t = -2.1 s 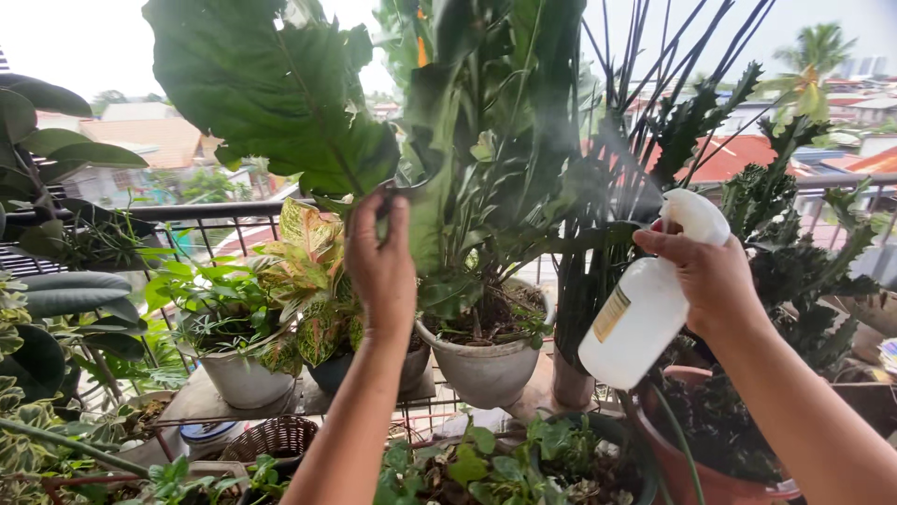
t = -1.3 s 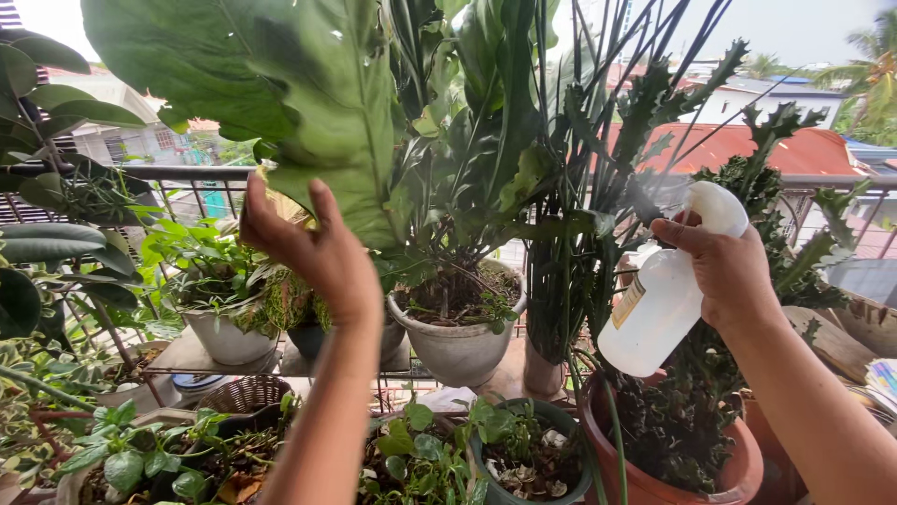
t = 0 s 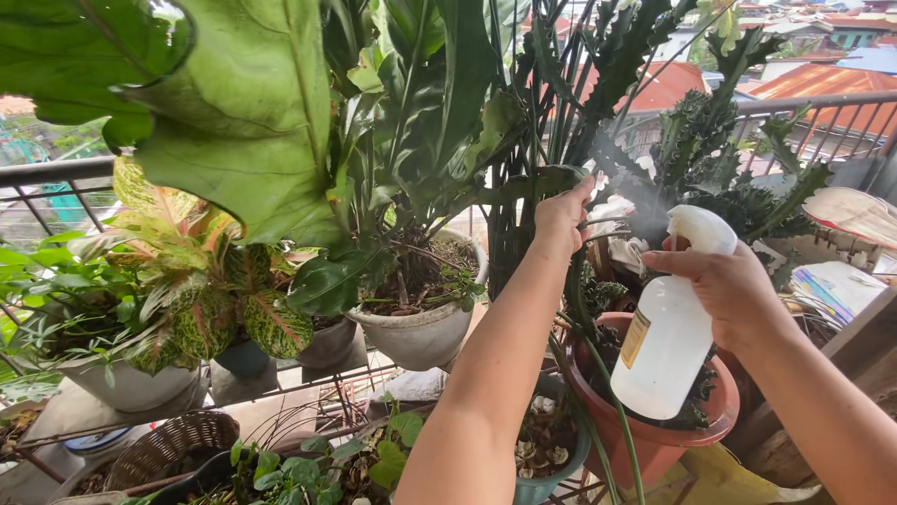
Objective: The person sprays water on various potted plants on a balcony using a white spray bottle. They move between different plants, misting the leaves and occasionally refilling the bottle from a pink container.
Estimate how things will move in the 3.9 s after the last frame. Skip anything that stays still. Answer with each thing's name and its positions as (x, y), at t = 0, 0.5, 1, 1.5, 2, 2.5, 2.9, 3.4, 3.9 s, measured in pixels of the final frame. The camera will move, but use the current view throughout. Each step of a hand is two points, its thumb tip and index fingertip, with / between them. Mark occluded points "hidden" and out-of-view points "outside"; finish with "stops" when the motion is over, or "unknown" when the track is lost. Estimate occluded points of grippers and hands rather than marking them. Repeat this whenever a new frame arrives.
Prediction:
white spray bottle: (670, 320) (657, 303) (645, 316) (596, 299) (559, 284) (592, 289) (645, 311) (638, 363) (613, 404)
left hand: (590, 179)/(586, 194) (542, 227)/(538, 233) (478, 257)/(474, 262) (445, 291)/(442, 298) (427, 307)/(426, 304) (506, 265)/(501, 268) (570, 208)/(561, 210) (683, 323)/(636, 317) (648, 367)/(626, 354)
right hand: (649, 255)/(665, 240) (635, 244)/(647, 233) (613, 262)/(619, 249) (570, 245)/(579, 237) (534, 234)/(547, 229) (573, 242)/(591, 236) (620, 264)/(632, 253) (617, 315)/(620, 308) (588, 357)/(599, 350)

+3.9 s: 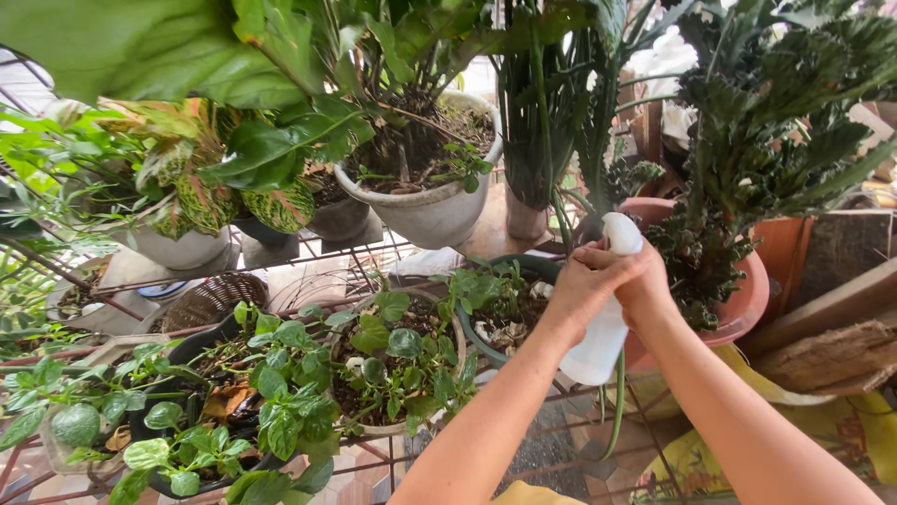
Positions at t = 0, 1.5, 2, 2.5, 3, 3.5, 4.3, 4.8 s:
white spray bottle: (603, 302) (549, 217) (513, 172) (501, 151) (488, 149) (463, 147) (450, 169) (411, 211)
left hand: (645, 265)/(630, 250) (569, 233)/(552, 208) (541, 185)/(506, 179) (525, 169)/(492, 159) (511, 164)/(481, 154) (491, 158)/(452, 156) (478, 177)/(440, 176) (439, 208)/(410, 204)
right hand: (584, 251)/(600, 245) (529, 181)/(558, 180) (492, 141)/(506, 138) (483, 118)/(497, 110) (469, 117)/(483, 107) (437, 119)/(449, 111) (425, 143)/(434, 137) (380, 198)/(397, 179)

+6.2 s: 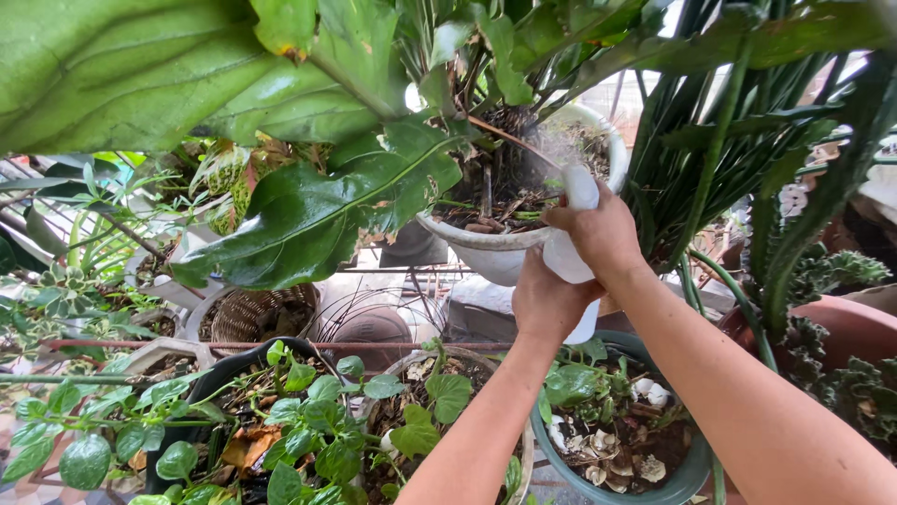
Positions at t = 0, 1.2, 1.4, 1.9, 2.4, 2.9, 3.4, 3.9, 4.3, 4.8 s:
white spray bottle: (572, 255) (626, 104) (663, 151) (832, 374) (856, 469) outside outside outside outside outside
left hand: (614, 283)/(553, 256) (721, 165)/(578, 106) (752, 215)/(615, 137) outside/(763, 333) outside/(805, 430) outside outside outside outside outside
right hand: (544, 217)/(563, 201) (556, 5)/outside (600, 51)/(648, 28) (794, 312)/(833, 272) (820, 401)/(854, 382) outside outside outside outside outside

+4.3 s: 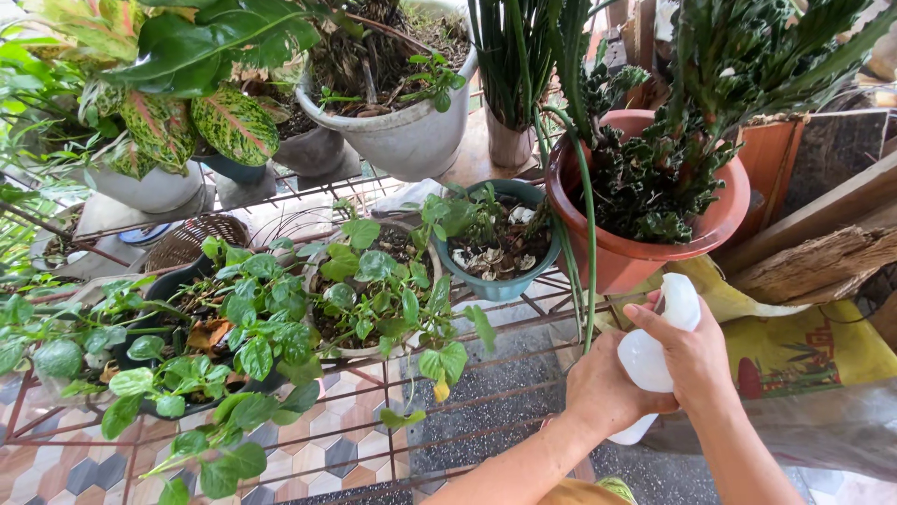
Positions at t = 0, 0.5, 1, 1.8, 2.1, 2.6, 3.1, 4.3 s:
white spray bottle: (650, 356) (580, 368) (533, 380) (538, 367) (547, 360) (571, 357) (513, 367) (279, 464)
left hand: (681, 411)/(628, 348) (619, 406)/(563, 356) (570, 412)/(515, 374) (576, 396)/(521, 368) (586, 394)/(526, 358) (602, 397)/(541, 355) (561, 381)/(495, 366) (322, 469)/(270, 454)
right hand: (635, 310)/(655, 298) (550, 325)/(570, 312) (504, 337)/(519, 325) (507, 334)/(518, 320) (520, 326)/(532, 318) (550, 321)/(561, 315) (475, 348)/(484, 328) (209, 464)/(243, 427)

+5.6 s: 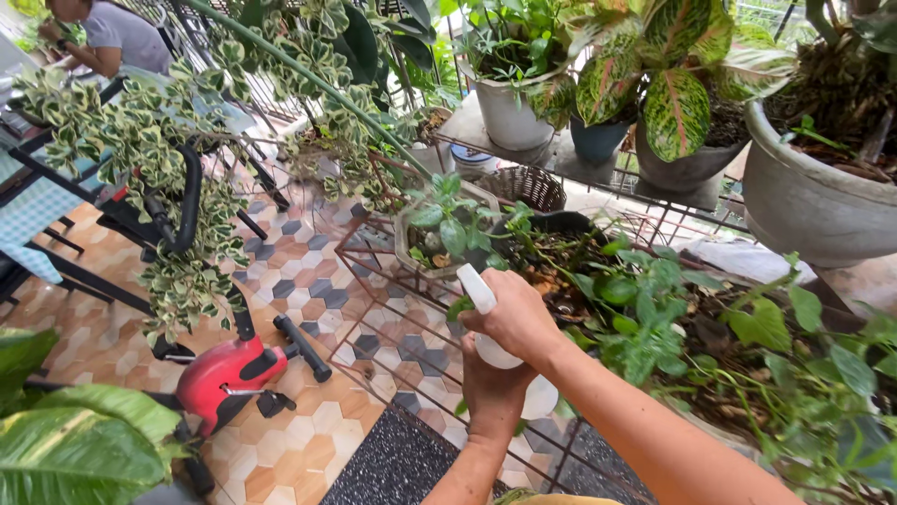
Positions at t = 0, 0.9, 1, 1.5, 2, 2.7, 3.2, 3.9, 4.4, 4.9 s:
white spray bottle: (505, 342) (430, 275) (409, 258) (363, 224) (375, 232) (321, 192) (305, 194) (301, 205) (276, 177) (248, 167)
left hand: (550, 355)/(491, 330) (470, 292)/(425, 260) (453, 274)/(408, 248) (410, 234)/(365, 210) (312, 187)/(351, 180) (332, 99)/(364, 112) (321, 112)/(353, 110) (308, 112)/(335, 104) (298, 102)/(343, 116) (254, 102)/(296, 103)
right hand: (459, 322)/(478, 295) (390, 253)/(415, 230) (375, 240)/(401, 217) (324, 215)/(346, 178) (351, 196)/(376, 174) (307, 160)/(327, 157) (288, 171)/(311, 162) (285, 183)/(310, 175) (267, 150)/(290, 141) (234, 143)/(263, 135)

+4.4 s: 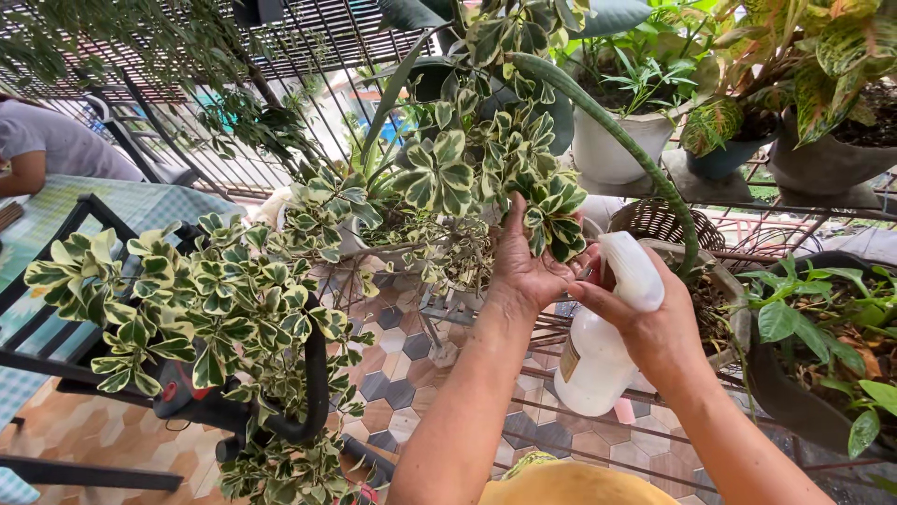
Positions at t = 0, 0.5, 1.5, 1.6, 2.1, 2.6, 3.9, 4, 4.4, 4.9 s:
white spray bottle: (604, 332) (578, 333) (548, 334) (542, 330) (519, 334) (560, 314) (529, 292) (531, 293) (550, 289) (575, 309)
left hand: (509, 193)/(554, 198) (424, 203)/(462, 190) (493, 201)/(522, 197) (494, 206)/(522, 202) (482, 199)/(516, 199) (511, 205)/(520, 199) (473, 151)/(505, 141) (477, 162)/(506, 155) (521, 157)/(532, 157) (517, 19)/(535, 36)
right hand: (573, 291)/(591, 265) (540, 297)/(558, 268) (518, 294)/(538, 268) (513, 292)/(534, 267) (493, 293)/(518, 268) (549, 259)/(569, 240) (508, 245)/(528, 230) (511, 246)/(528, 231) (538, 240)/(561, 229) (552, 261)/(578, 228)

